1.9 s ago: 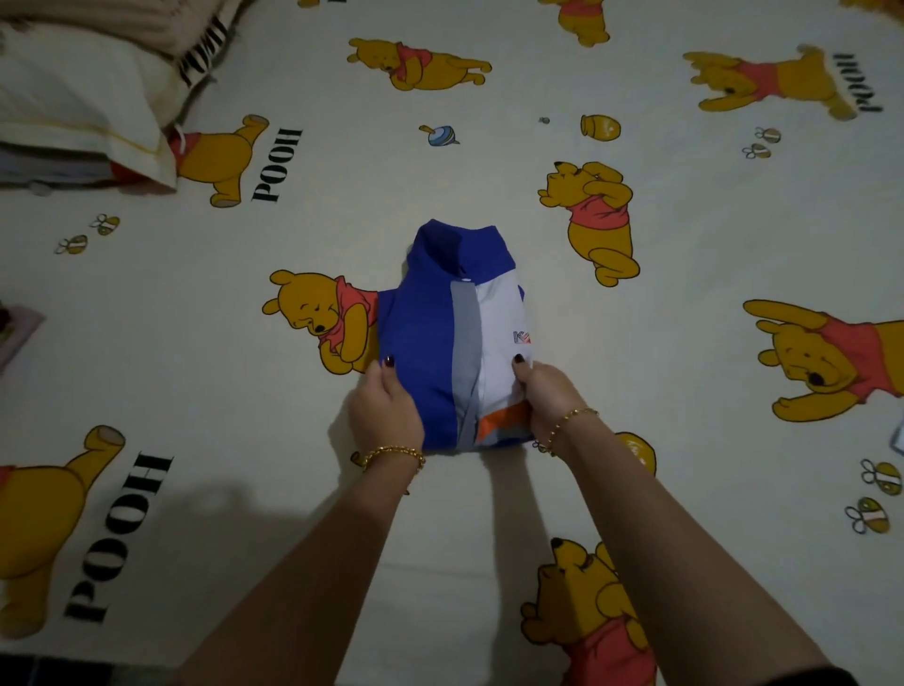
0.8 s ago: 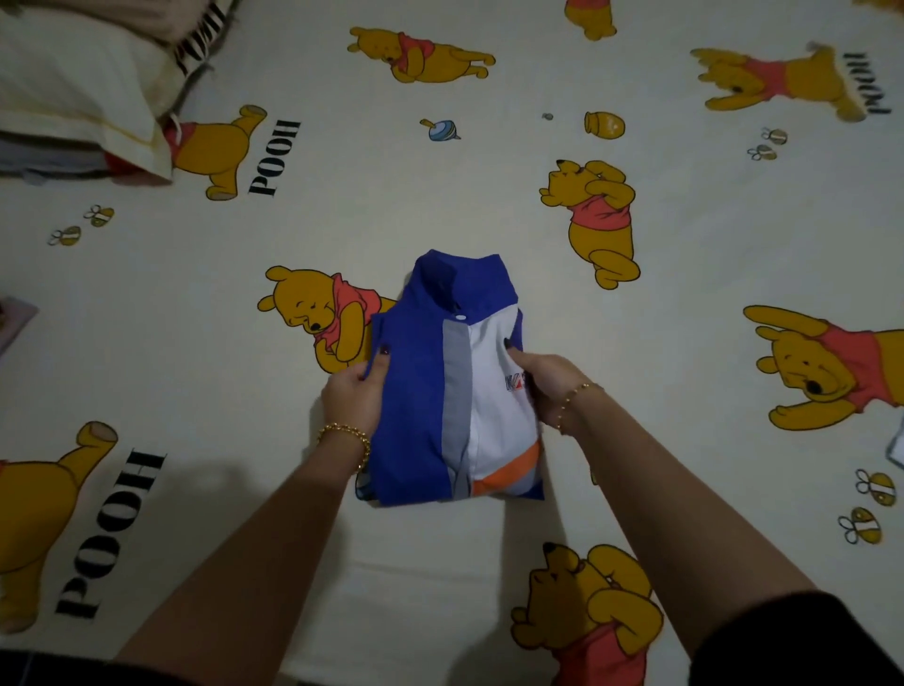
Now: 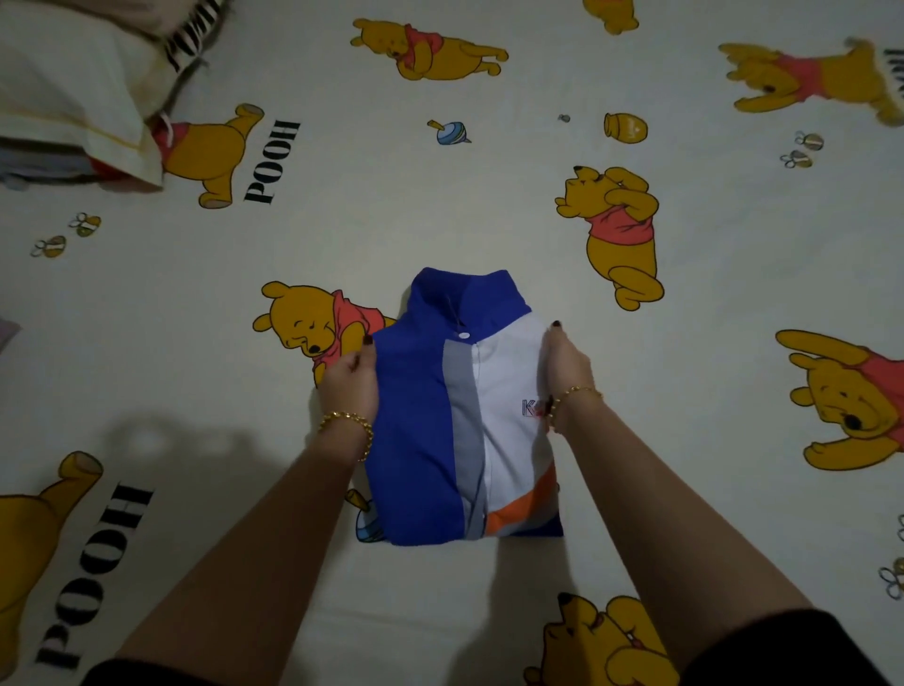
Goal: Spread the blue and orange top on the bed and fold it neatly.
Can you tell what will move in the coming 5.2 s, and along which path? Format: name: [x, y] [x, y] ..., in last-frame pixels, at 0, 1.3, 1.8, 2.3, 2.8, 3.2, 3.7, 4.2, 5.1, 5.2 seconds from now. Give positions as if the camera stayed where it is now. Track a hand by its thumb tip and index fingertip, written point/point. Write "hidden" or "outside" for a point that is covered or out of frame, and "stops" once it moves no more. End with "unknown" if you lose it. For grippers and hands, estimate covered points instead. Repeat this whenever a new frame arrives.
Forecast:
blue, white and orange collared shirt: [460, 417] [457, 434] [465, 429] [468, 423] [465, 422] [460, 429] [451, 441] [452, 444] [447, 496] [449, 499]
left hand: [368, 338]/[383, 367] [412, 466]/[387, 486] [432, 456]/[423, 481] [430, 450]/[424, 472] [429, 447]/[416, 459] [423, 453]/[412, 459] [397, 495]/[372, 497] [389, 515]/[381, 526] [345, 563]/[349, 588] [350, 509]/[353, 523]
right hand: [546, 325]/[529, 346] [488, 534]/[501, 560] [493, 539]/[494, 545] [476, 543]/[460, 572] [466, 539]/[451, 554] [485, 562]/[494, 568] [488, 545]/[501, 548] [531, 539]/[542, 537] [523, 590]/[522, 617] [541, 534]/[530, 574]

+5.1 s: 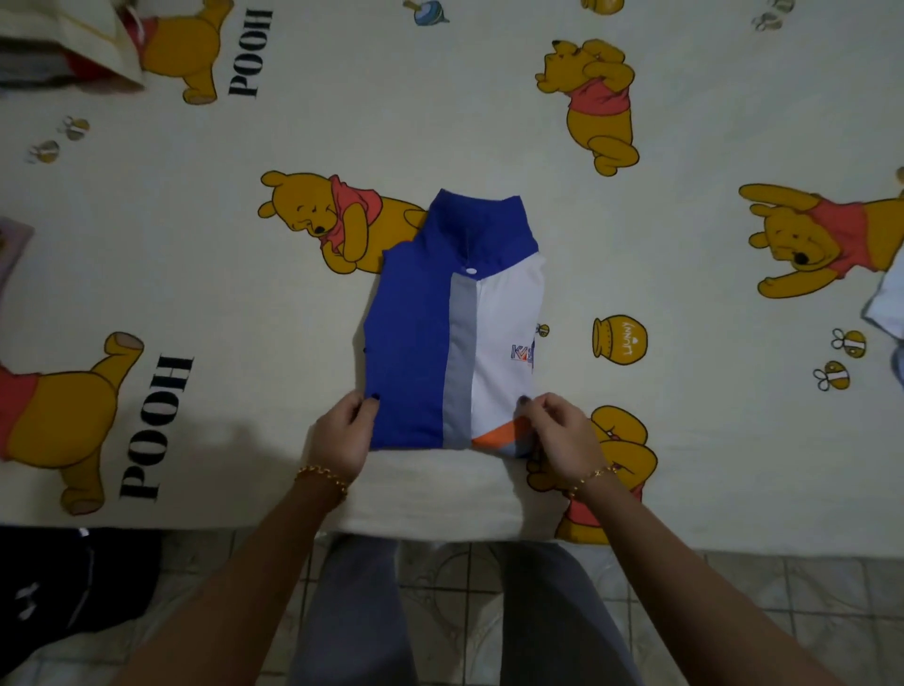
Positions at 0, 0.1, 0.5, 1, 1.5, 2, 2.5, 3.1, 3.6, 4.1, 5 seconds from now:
blue, white and orange collared shirt: [455, 332] [457, 331] [465, 326] [459, 318] [460, 312] [458, 322] [460, 329] [460, 326] [459, 333] [459, 338] [460, 329]
left hand: [374, 390]/[379, 411] [374, 343]/[377, 358] [380, 297]/[401, 321] [392, 234]/[398, 252] [445, 279]/[428, 240] [382, 328]/[368, 305] [370, 336]/[379, 341] [383, 385]/[383, 393] [383, 397]/[371, 392] [398, 246]/[400, 243] [418, 193]/[415, 200]
right hand: [524, 398]/[523, 421] [537, 353]/[529, 388] [552, 300]/[541, 321] [533, 234]/[529, 263] [467, 291]/[494, 252] [518, 332]/[535, 307] [544, 346]/[539, 354] [535, 391]/[527, 417] [532, 384]/[541, 384] [523, 234]/[520, 228] [518, 197]/[522, 207]

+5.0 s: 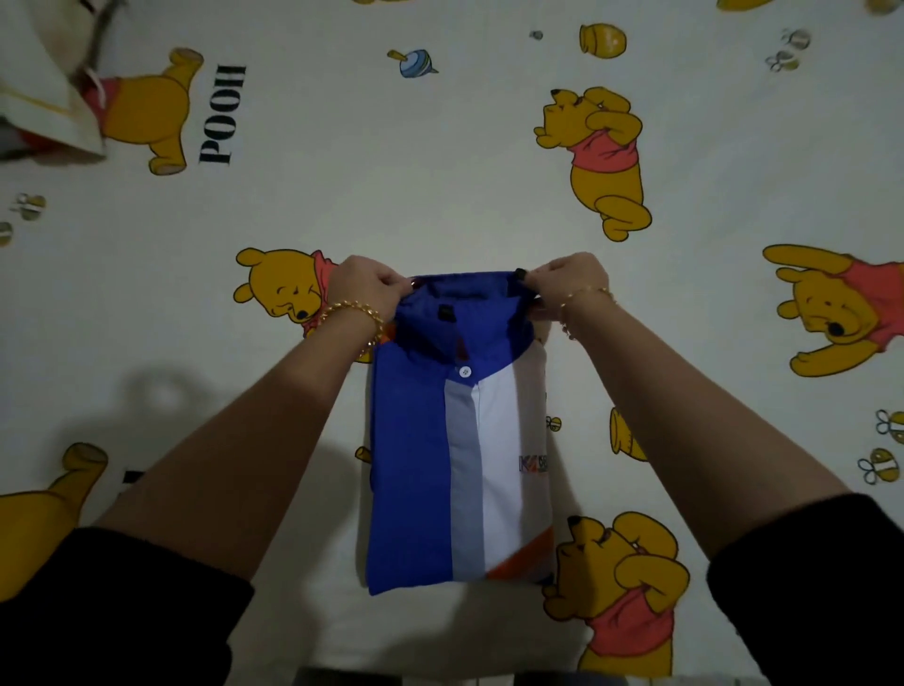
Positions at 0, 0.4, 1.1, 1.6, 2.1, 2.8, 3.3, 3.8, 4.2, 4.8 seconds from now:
left hand: [408, 281]/[405, 287] [400, 319]/[420, 310] [398, 350]/[405, 322] [399, 316]/[408, 323] [390, 306]/[389, 313] [383, 338]/[374, 355] [381, 370]/[371, 385] [364, 461]/[380, 480] [363, 495]/[361, 489] [413, 409]/[385, 362]
right hand: [520, 279]/[525, 289] [524, 311]/[503, 301] [531, 338]/[514, 316] [541, 310]/[523, 331] [530, 294]/[542, 310] [549, 342]/[550, 382] [545, 375]/[560, 389] [558, 475]/[552, 492] [542, 488]/[553, 484] [505, 392]/[540, 347]

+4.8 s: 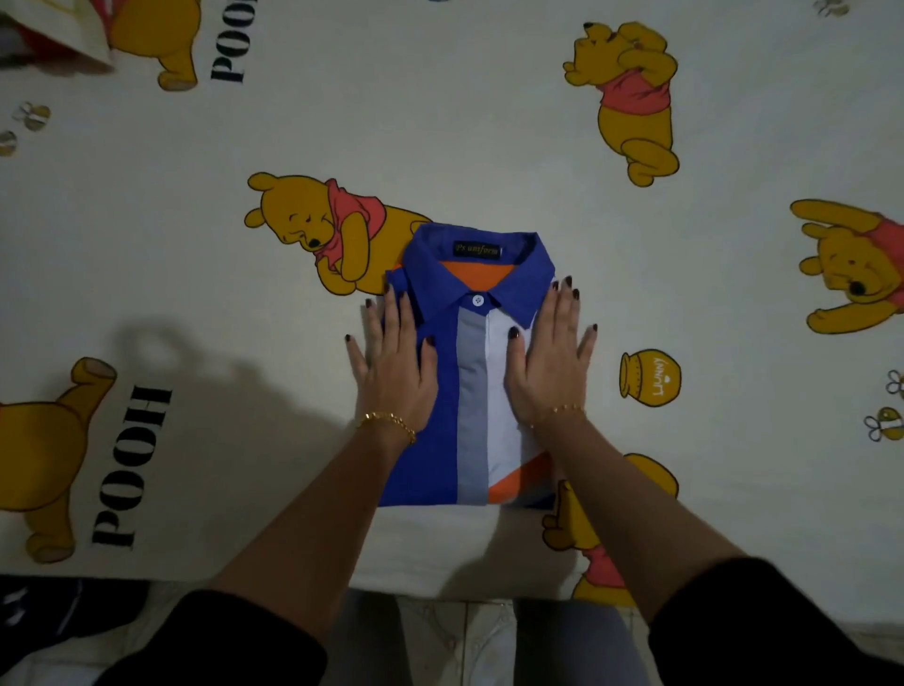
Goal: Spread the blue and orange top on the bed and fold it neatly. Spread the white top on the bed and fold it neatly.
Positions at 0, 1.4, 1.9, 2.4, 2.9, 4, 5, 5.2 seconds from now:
blue, white and orange collared shirt: [469, 368] outside outside outside outside outside hidden hidden
left hand: [425, 343]/[399, 294] outside outside outside outside outside outside outside
right hand: [519, 330]/[556, 288] outside outside outside outside outside unknown

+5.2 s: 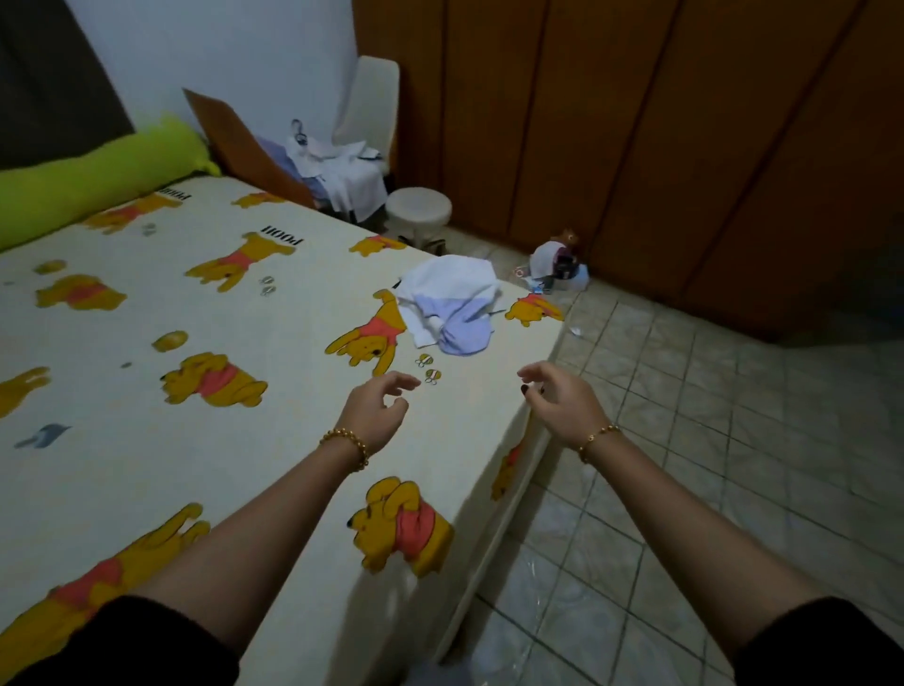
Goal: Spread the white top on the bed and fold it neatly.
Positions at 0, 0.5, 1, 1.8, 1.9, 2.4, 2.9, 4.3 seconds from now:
white and lavender long-sleeved shirt: [451, 301] [451, 301] [454, 308] [450, 298] [447, 280] [349, 177] [227, 138] outside
left hand: [397, 401]/[419, 385] [429, 307]/[439, 303] [463, 307]/[446, 291] [430, 271]/[428, 273] [415, 234]/[413, 239] outside/[277, 17] outside unknown
right hand: [529, 390]/[520, 378] [517, 310]/[511, 308] [495, 290]/[488, 274] [484, 260]/[480, 266] [467, 228]/[470, 236] [389, 35]/[392, 53] outside outside

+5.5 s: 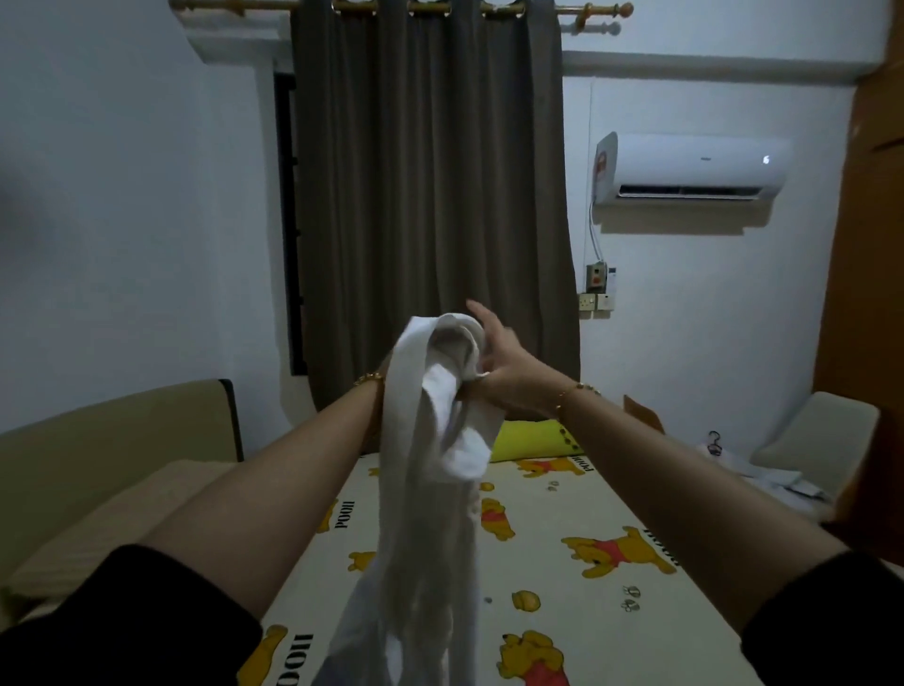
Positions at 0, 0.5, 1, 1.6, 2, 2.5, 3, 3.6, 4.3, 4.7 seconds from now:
white and lavender long-sleeved shirt: [431, 495] [500, 466] [491, 455] [441, 494] [422, 498] [450, 490] [459, 457] [448, 460] [477, 471] [469, 482]
right hand: [451, 390]/[462, 308] [502, 311]/[509, 325] [486, 316]/[484, 320] [461, 391]/[466, 387] [460, 414]/[463, 387] [469, 379]/[521, 305] [484, 368]/[480, 361] [509, 351]/[512, 364] [503, 404]/[486, 397] [457, 469]/[467, 434]

